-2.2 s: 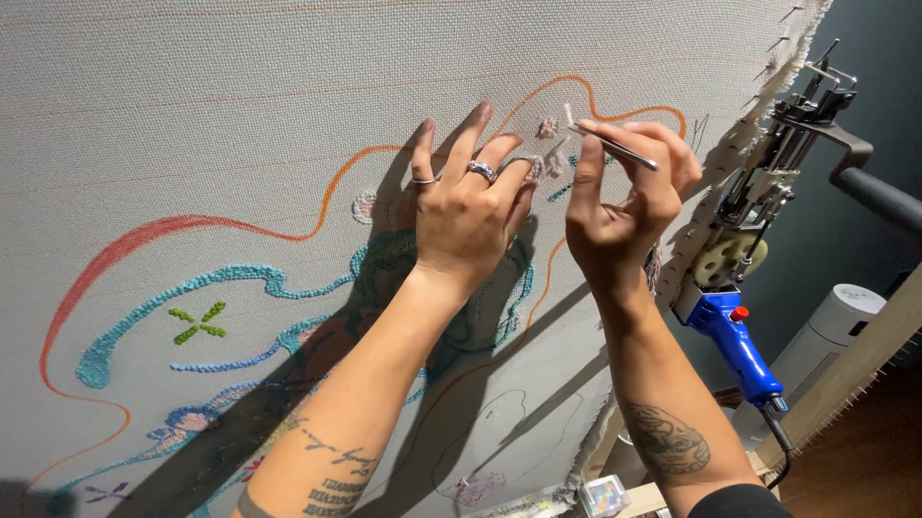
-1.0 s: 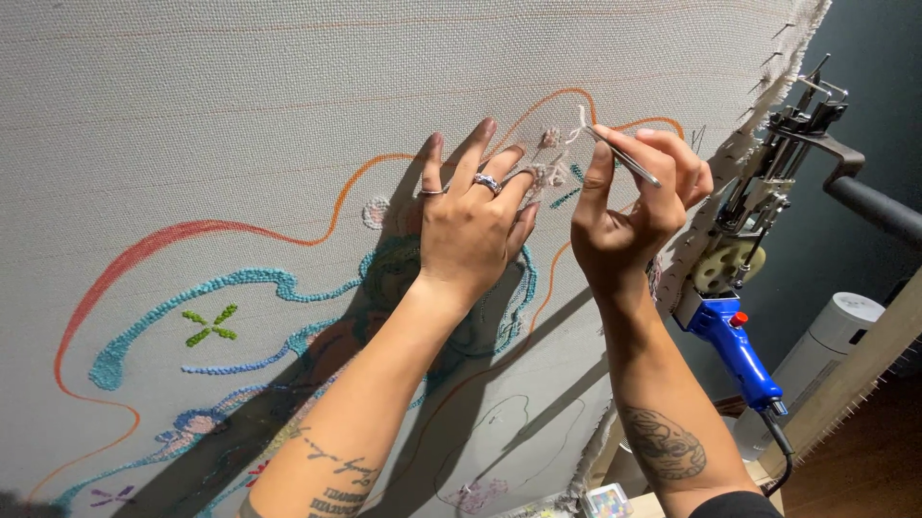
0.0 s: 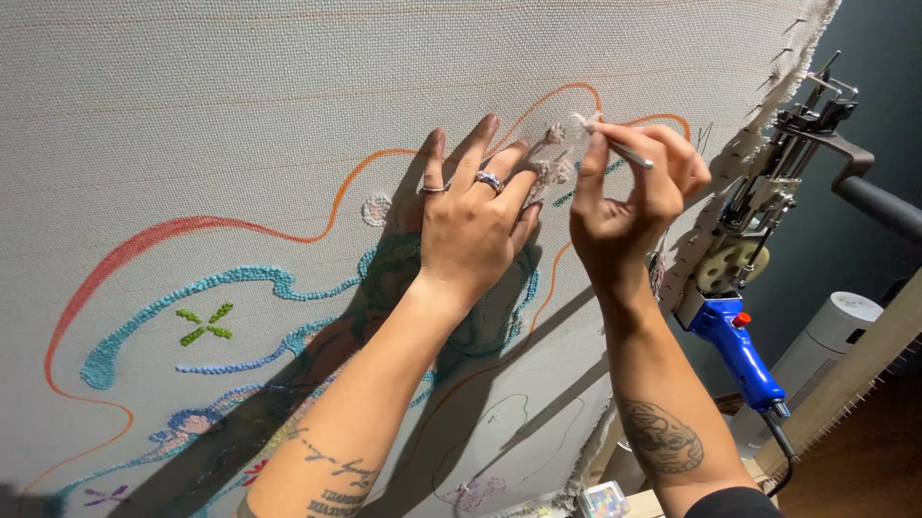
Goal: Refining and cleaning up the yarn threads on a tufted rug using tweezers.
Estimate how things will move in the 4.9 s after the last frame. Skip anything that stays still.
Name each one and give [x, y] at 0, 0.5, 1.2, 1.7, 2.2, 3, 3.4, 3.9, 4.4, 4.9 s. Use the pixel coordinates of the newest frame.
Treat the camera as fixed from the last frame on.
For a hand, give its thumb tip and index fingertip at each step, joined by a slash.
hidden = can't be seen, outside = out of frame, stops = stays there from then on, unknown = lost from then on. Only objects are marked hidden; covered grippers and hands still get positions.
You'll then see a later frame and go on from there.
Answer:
metal tweezers: [621, 148] [595, 142] [639, 152] [631, 149] [600, 150] [591, 163] [585, 189] [605, 162] [582, 158] [578, 160]
tuft of pale pink yarn: [583, 122] [562, 130] [593, 125] [588, 126] [563, 132] [552, 148] [540, 168] [565, 145] [547, 149] [546, 150]
right hand: [594, 128]/[599, 122] [570, 128]/[574, 123] [608, 131]/[612, 124] [601, 129]/[605, 122] [577, 133]/[580, 129] [566, 149]/[571, 137] [558, 172]/[559, 168] [584, 144]/[586, 136] [556, 142]/[557, 135] [553, 146]/[560, 136]

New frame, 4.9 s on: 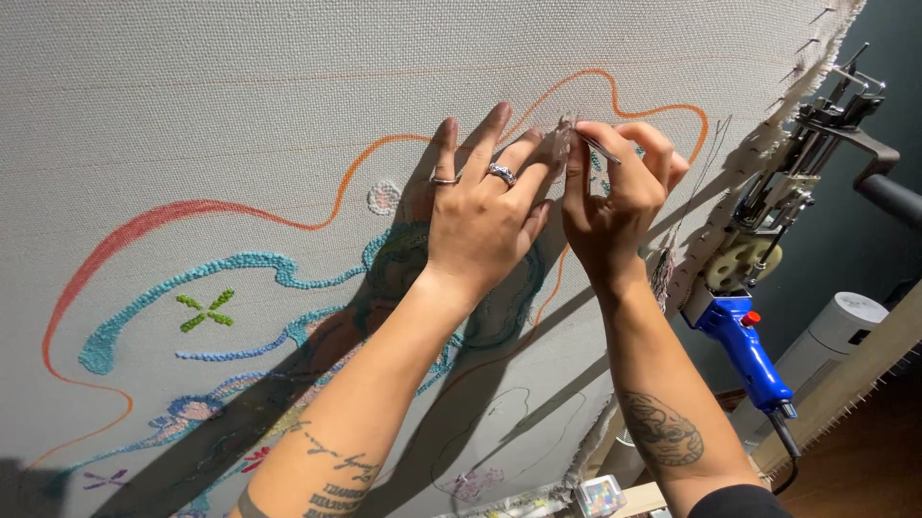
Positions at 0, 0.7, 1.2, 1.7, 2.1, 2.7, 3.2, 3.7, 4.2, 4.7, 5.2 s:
metal tweezers: [596, 147] [603, 147] [600, 145] [641, 152] [691, 136] [704, 154] [688, 186] [617, 178] [615, 156] [623, 165] [599, 157]
tuft of pale pink yarn: [563, 135] [566, 137] [563, 137] [580, 178] [573, 189] hidden hidden hidden hidden hidden hidden
left hand: [545, 206]/[546, 166] [546, 201]/[545, 167] [544, 204]/[544, 168] [580, 196]/[547, 161] [565, 180]/[569, 187] [593, 218]/[551, 207] [587, 262]/[540, 237] [587, 268]/[540, 244] [554, 150]/[556, 117] stops
right hand: [571, 132]/[579, 121] [577, 132]/[582, 124] [573, 132]/[578, 121] [615, 166]/[616, 158] [668, 141]/[653, 138] [680, 154]/[671, 150] [665, 188]/[659, 177] [601, 174]/[602, 161] [594, 155]/[605, 136] [611, 165]/[617, 150] [581, 154]/[587, 136]

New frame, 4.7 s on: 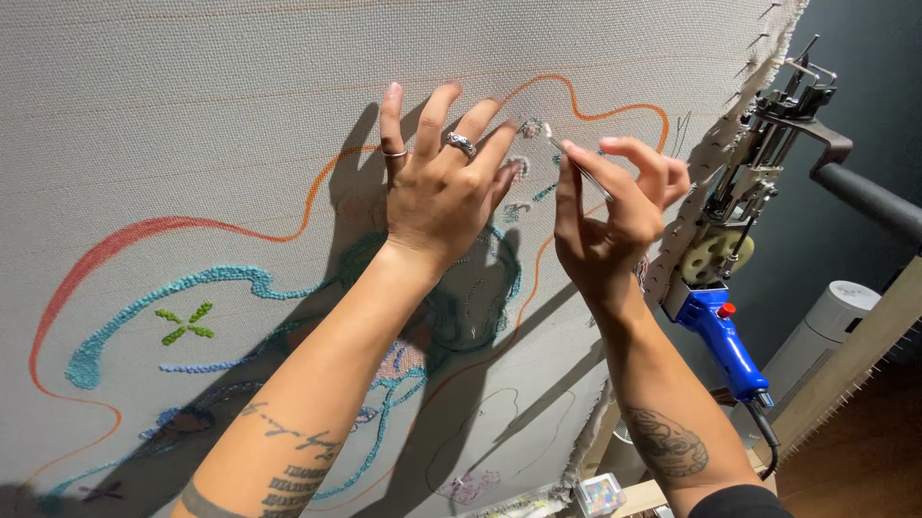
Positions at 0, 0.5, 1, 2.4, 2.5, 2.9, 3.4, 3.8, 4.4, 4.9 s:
metal tweezers: [575, 163] [555, 156] [563, 155] [558, 151] [581, 147] [562, 152] [566, 149] stops
right hand: [565, 163]/[567, 149] [538, 154]/[542, 137] [547, 155]/[552, 134] [542, 151]/[538, 132] [567, 140]/[560, 128] [542, 145]/[540, 132] [539, 144]/[543, 131] stops

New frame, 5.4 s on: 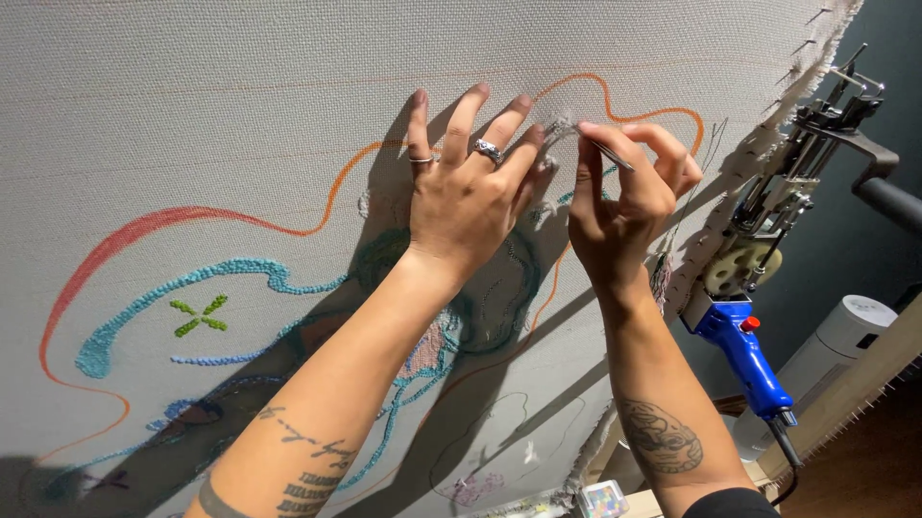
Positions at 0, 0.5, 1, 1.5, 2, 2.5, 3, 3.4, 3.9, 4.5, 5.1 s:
metal tweezers: [605, 150] [611, 151] [672, 202] [648, 259] [658, 279] [643, 309] [631, 323] [589, 248] [586, 228] [587, 231] [593, 254]
left hand: [552, 159]/[532, 132] [548, 160]/[539, 130] [570, 183]/[573, 109] [547, 233]/[544, 237] [542, 311]/[545, 304] [549, 348]/[546, 325] [579, 385]/[551, 378] [530, 297]/[515, 245] [524, 306]/[509, 238] stops
right hand: [581, 145]/[582, 124] [587, 143]/[583, 129] [644, 212]/[640, 202] [626, 260]/[622, 256] [648, 281]/[636, 273] [627, 311]/[623, 299] [615, 327]/[612, 314] [574, 242]/[573, 232] [567, 221]/[575, 213] [570, 224]/[577, 214] [566, 241]/[573, 237]

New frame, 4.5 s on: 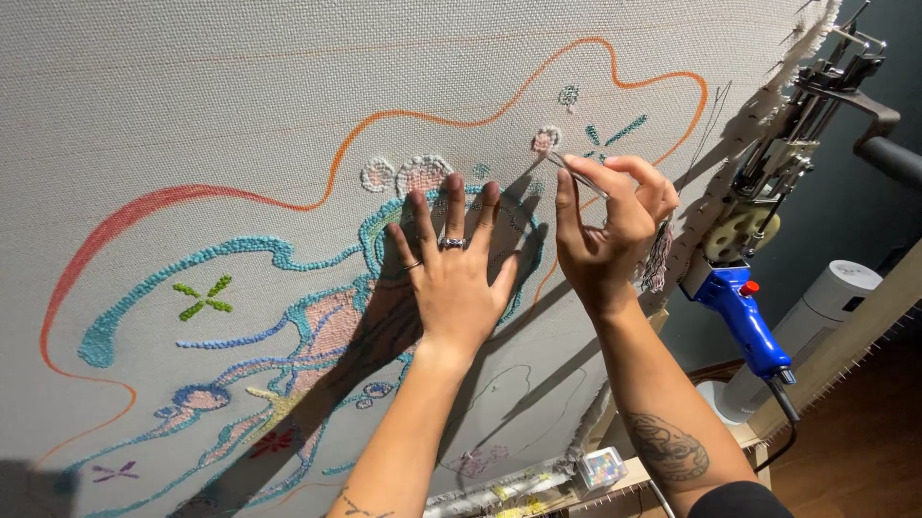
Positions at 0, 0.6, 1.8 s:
metal tweezers: [579, 176] [586, 199] [576, 202]
right hand: [562, 169]/[570, 158] [558, 187]/[565, 181] [553, 191]/[555, 181]

